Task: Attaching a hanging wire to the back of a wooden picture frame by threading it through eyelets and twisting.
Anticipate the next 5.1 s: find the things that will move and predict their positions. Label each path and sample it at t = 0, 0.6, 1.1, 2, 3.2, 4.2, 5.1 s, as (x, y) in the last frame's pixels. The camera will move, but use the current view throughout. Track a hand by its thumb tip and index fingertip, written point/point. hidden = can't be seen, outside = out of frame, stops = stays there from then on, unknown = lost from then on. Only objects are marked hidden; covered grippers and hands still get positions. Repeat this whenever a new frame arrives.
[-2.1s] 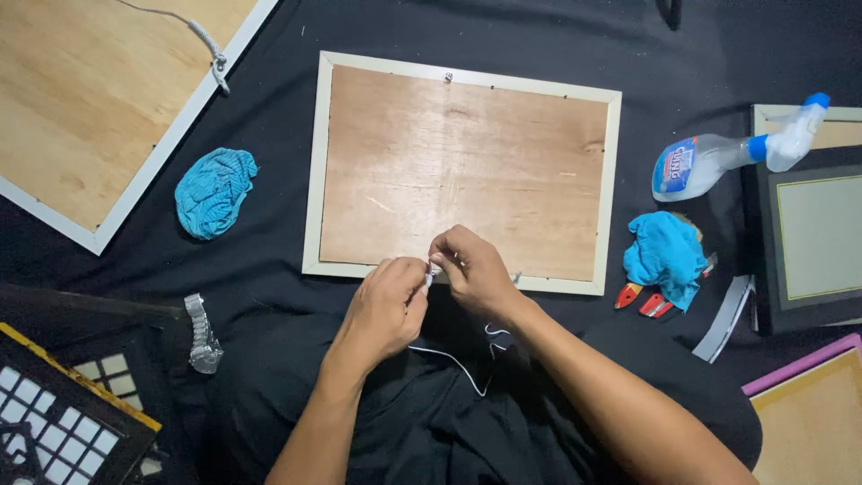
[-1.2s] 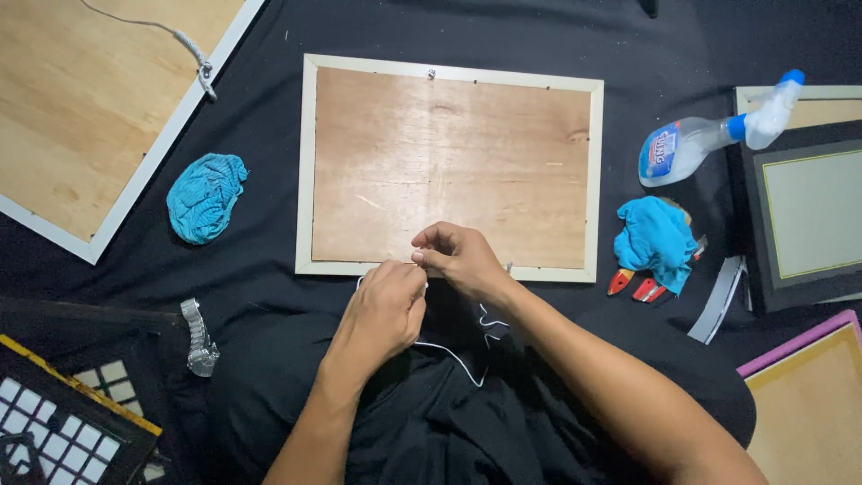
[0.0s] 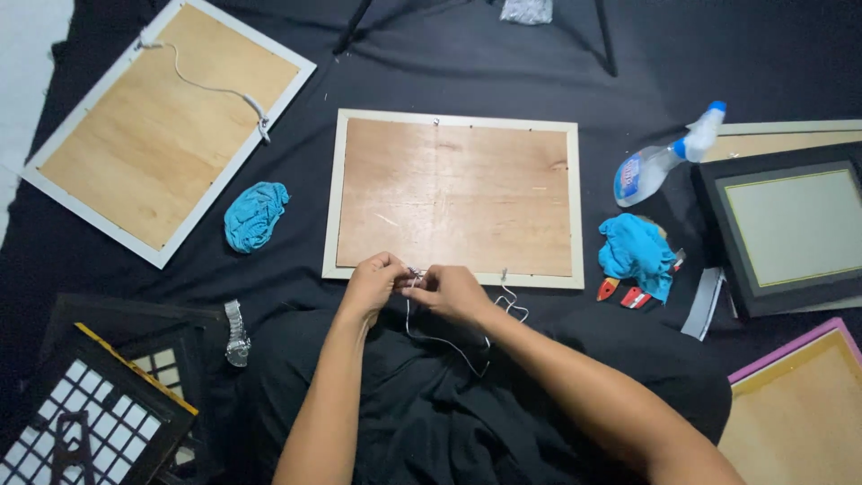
white hanging wire: (454, 346) (451, 348) (449, 349) (448, 355) (432, 362) (420, 361) (418, 362)
left hand: (404, 270)/(406, 271) (400, 278)/(398, 279) (395, 275)/(393, 275) (409, 296)/(406, 302) (388, 300)/(389, 297) (384, 281)/(382, 282) (404, 292)/(408, 292)
right hand: (412, 293)/(424, 292) (418, 282)/(416, 279) (412, 294)/(415, 294) (421, 254)/(416, 263) (444, 325)/(446, 309) (404, 301)/(407, 299) (408, 274)/(402, 282)

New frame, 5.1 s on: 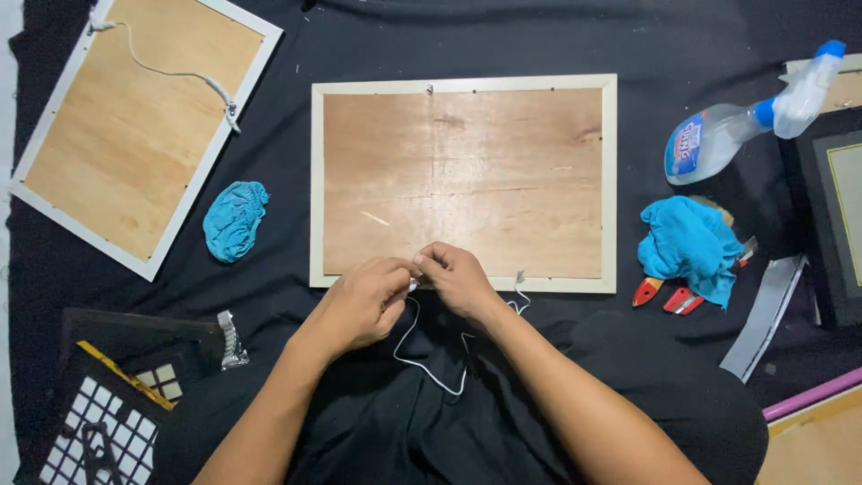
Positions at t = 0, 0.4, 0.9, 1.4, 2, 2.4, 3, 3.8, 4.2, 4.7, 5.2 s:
left hand: (397, 296)/(404, 295) (409, 299)/(413, 294) (384, 270)/(388, 273) (386, 269)/(390, 274) (401, 288)/(404, 292) (405, 302)/(404, 305) (399, 295)/(404, 294) (389, 273)/(394, 280) (404, 293)/(414, 291) (409, 305)/(410, 304) (414, 303)/(417, 302)
right hand: (418, 259)/(413, 266) (416, 262)/(414, 270) (410, 286)/(417, 284) (414, 279)/(413, 282) (417, 271)/(415, 275) (418, 272)/(416, 272) (419, 264)/(419, 261) (424, 273)/(419, 278) (422, 273)/(416, 278) (427, 274)/(419, 268) (419, 276)/(415, 273)

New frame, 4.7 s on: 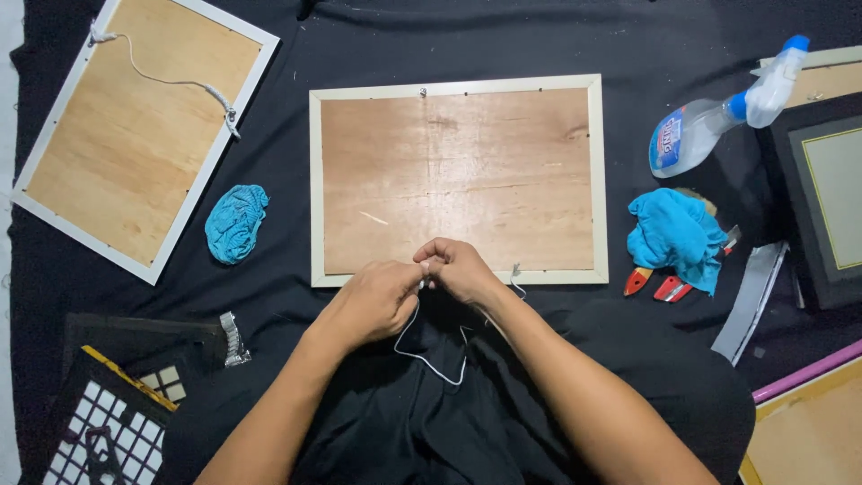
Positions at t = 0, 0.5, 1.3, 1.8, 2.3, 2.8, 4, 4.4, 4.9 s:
left hand: (410, 292)/(411, 292) (414, 289)/(417, 289) (392, 257)/(397, 261) (391, 259)/(394, 262) (391, 257)/(389, 261) (390, 255)/(389, 260) (391, 255)/(390, 259) (393, 259)/(392, 259) (398, 264)/(405, 269)
right hand: (426, 266)/(419, 260) (419, 267)/(415, 265) (410, 281)/(421, 282) (425, 259)/(421, 264) (422, 263)/(419, 262) (422, 270)/(418, 265) (420, 272)/(421, 265) (421, 269)/(421, 264) (422, 264)/(424, 267)

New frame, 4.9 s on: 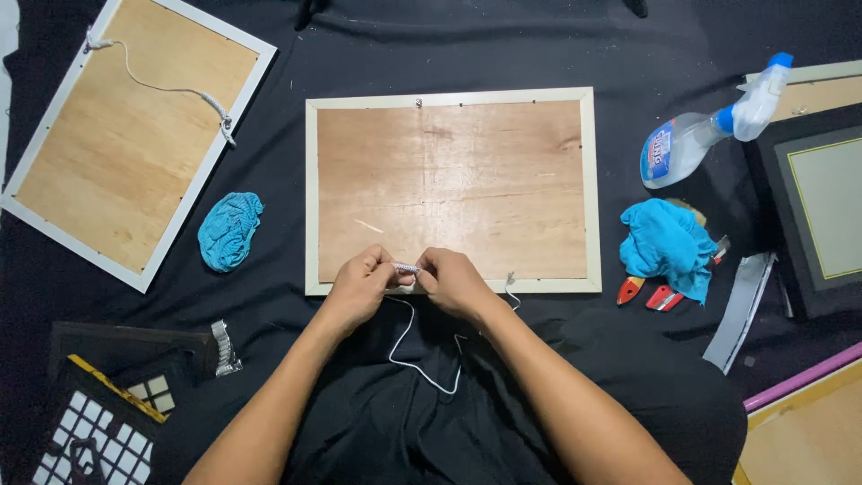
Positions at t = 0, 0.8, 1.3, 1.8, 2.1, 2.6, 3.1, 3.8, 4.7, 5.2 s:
white hanging wire: (418, 369) (419, 370) (421, 370) (422, 372) (423, 374) (447, 380) (455, 376) (459, 383) (460, 369) (458, 355)
left hand: (396, 272)/(403, 277) (404, 280)/(407, 287) (407, 283)/(411, 290) (410, 287)/(413, 293) (404, 282)/(410, 286) (425, 318)/(426, 308) (429, 345)/(427, 317) (434, 356)/(430, 335) (449, 412)/(443, 419) (449, 390)/(442, 400)
right hand: (419, 273)/(420, 275) (428, 288)/(433, 285) (434, 276)/(440, 284) (431, 271)/(436, 280) (429, 283)/(427, 292) (417, 292)/(426, 299) (427, 315)/(430, 313) (430, 323)/(435, 331) (442, 297)/(433, 306) (446, 288)/(436, 302)

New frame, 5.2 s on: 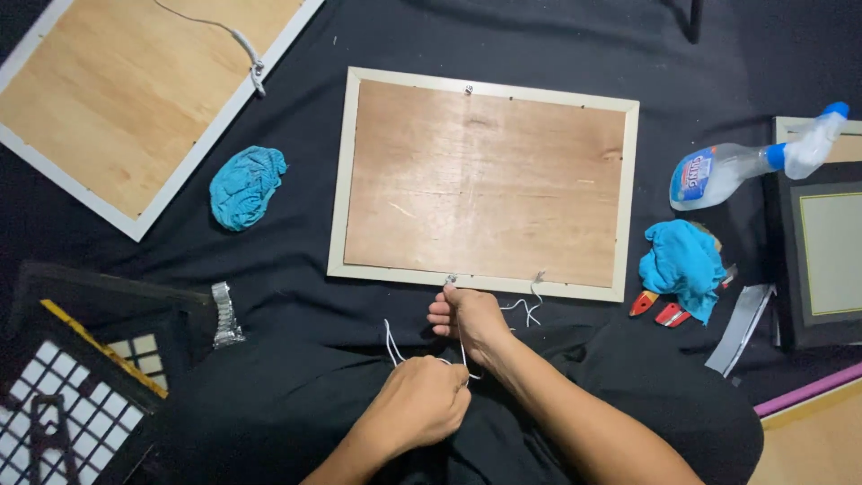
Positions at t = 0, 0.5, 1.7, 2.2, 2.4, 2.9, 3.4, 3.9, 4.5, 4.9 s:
white hanging wire: (463, 354) (443, 348) (390, 405) outside (448, 395) (569, 163) (509, 157) (525, 205) (541, 288) (633, 256)
cream picture frame with pinkish plywood back: (485, 182) (485, 182) (485, 182) (485, 182) (485, 182) (485, 182) (495, 167) (497, 212) (472, 242) (472, 242)
left hand: (460, 389)/(448, 399) (460, 384)/(447, 391) (314, 469)/(345, 470) unknown
right hand: (451, 286)/(439, 300) (445, 271)/(435, 289) (421, 399)/(428, 392) (633, 392)/(619, 407) (793, 279)/(767, 316) (831, 166)/(753, 168) (642, 164)/(633, 175) (658, 216)/(653, 219) (575, 287)/(598, 217) (494, 304)/(493, 300)

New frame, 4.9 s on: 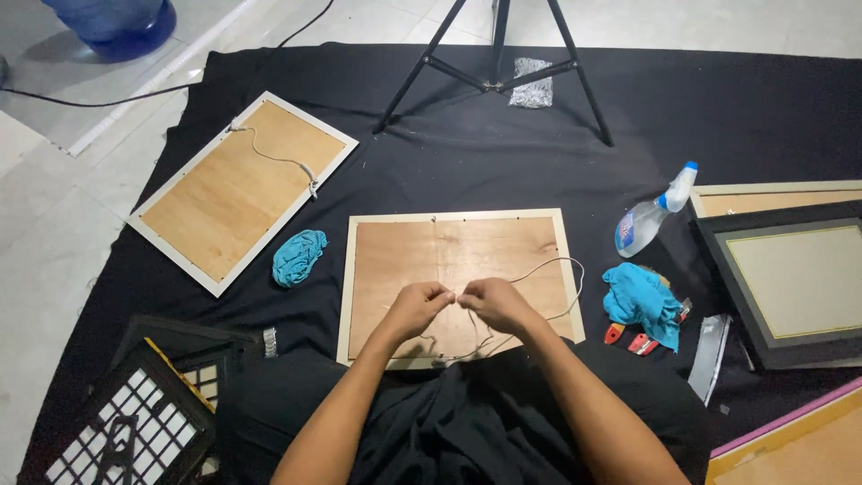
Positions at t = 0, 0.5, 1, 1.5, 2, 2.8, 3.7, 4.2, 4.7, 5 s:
white hanging wire: (545, 264) (493, 288) (537, 263) (538, 259) (538, 255) (524, 256) (524, 260) (503, 304) stops
left hand: (448, 298)/(451, 302) (423, 276)/(426, 283) (460, 268)/(462, 287) (415, 252)/(383, 239) (427, 255)/(394, 234) (432, 228)/(429, 225) stops
right hand: (461, 300)/(463, 305) (509, 263)/(520, 246) (464, 275)/(462, 269) (468, 276)/(472, 280) (469, 275)/(472, 278) (458, 283)/(461, 286) (463, 286)/(464, 289) (460, 226)/(461, 223) (456, 222)/(451, 219) (454, 224)/(449, 220)

